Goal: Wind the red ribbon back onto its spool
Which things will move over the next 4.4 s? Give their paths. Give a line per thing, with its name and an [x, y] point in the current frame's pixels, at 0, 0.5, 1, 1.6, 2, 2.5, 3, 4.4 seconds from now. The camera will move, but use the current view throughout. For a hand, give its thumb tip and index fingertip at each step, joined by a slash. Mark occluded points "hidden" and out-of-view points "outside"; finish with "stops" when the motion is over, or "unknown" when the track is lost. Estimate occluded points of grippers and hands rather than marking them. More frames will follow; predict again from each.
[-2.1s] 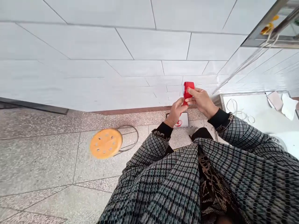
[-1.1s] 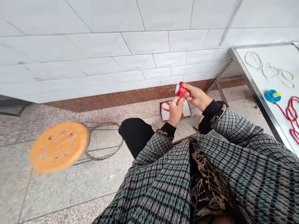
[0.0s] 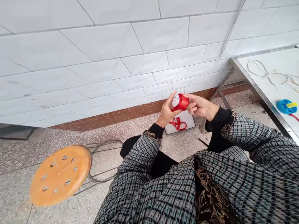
left hand: [183, 112]/[176, 91] [179, 102]/[173, 95] [178, 102]/[174, 99] [180, 106]/[177, 107] [182, 109]/[176, 97] [179, 104]/[174, 99] [180, 105]/[175, 97] [179, 105]/[174, 100]
right hand: [182, 96]/[183, 97] [176, 96]/[182, 101] [180, 92]/[184, 96] [181, 93]/[185, 95] [177, 97]/[182, 99] [175, 94]/[182, 100] [179, 96]/[182, 98] [175, 97]/[179, 101]

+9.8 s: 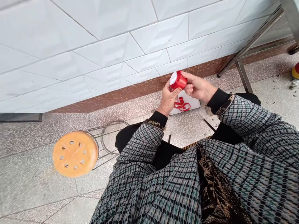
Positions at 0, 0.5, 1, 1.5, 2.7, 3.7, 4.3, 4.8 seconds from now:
left hand: [181, 87]/[177, 77] [182, 88]/[177, 79] [183, 87]/[180, 79] [183, 88]/[177, 77] [179, 87]/[178, 88] [180, 90]/[181, 89] [182, 92]/[179, 99] [182, 92]/[180, 98]
right hand: [176, 72]/[181, 76] [175, 72]/[180, 77] [177, 68]/[181, 74] [175, 71]/[181, 77] [181, 73]/[184, 77] [181, 81]/[179, 82] [183, 78]/[186, 77] [184, 77]/[186, 77]

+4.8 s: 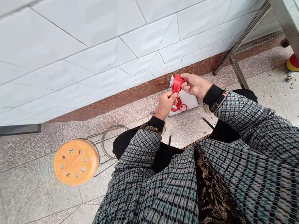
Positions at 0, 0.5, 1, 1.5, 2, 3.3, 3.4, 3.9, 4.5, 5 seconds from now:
left hand: [179, 92]/[177, 98] [179, 98]/[171, 78] [178, 90]/[176, 87] [179, 84]/[176, 84] [180, 93]/[174, 80] [179, 91]/[173, 81] [177, 89]/[173, 84] [179, 90]/[173, 80] [180, 93]/[172, 77] [176, 90]/[173, 83]
right hand: [180, 77]/[181, 77] [177, 82]/[178, 81] [175, 80]/[176, 86] [171, 78]/[178, 84] [176, 79]/[176, 80] [172, 76]/[176, 78] [169, 77]/[175, 80] [173, 74]/[177, 78] [175, 76]/[177, 78] [170, 75]/[176, 82]

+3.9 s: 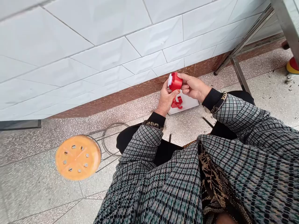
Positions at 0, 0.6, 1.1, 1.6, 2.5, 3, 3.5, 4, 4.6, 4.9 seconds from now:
left hand: [180, 89]/[174, 79] [181, 92]/[173, 76] [178, 89]/[175, 82] [180, 85]/[175, 84] [181, 88]/[177, 79] [176, 84]/[175, 86] [181, 89]/[176, 80] [181, 89]/[176, 81] [182, 89]/[175, 77] [183, 92]/[175, 80]
right hand: [175, 73]/[179, 77] [177, 75]/[179, 77] [172, 74]/[177, 81] [168, 76]/[177, 85] [176, 73]/[178, 76] [168, 76]/[175, 82] [175, 73]/[180, 77] [173, 74]/[179, 79] stops

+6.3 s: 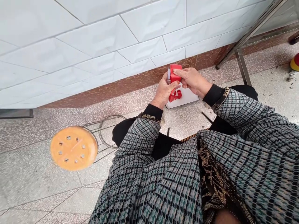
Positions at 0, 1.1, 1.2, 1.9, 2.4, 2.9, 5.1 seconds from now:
red ribbon spool: [175, 73] [176, 72] [179, 71] [180, 72] [177, 78] [170, 68] hidden
left hand: [180, 81]/[176, 73] [178, 79]/[175, 75] [177, 77]/[174, 78] [180, 82]/[176, 85] [180, 88]/[175, 70] [174, 76]/[170, 71] unknown
right hand: [169, 67]/[176, 73] [172, 63]/[179, 71] [176, 63]/[182, 69] [180, 64]/[185, 68] [176, 70]/[181, 72] [169, 57]/[173, 67] unknown

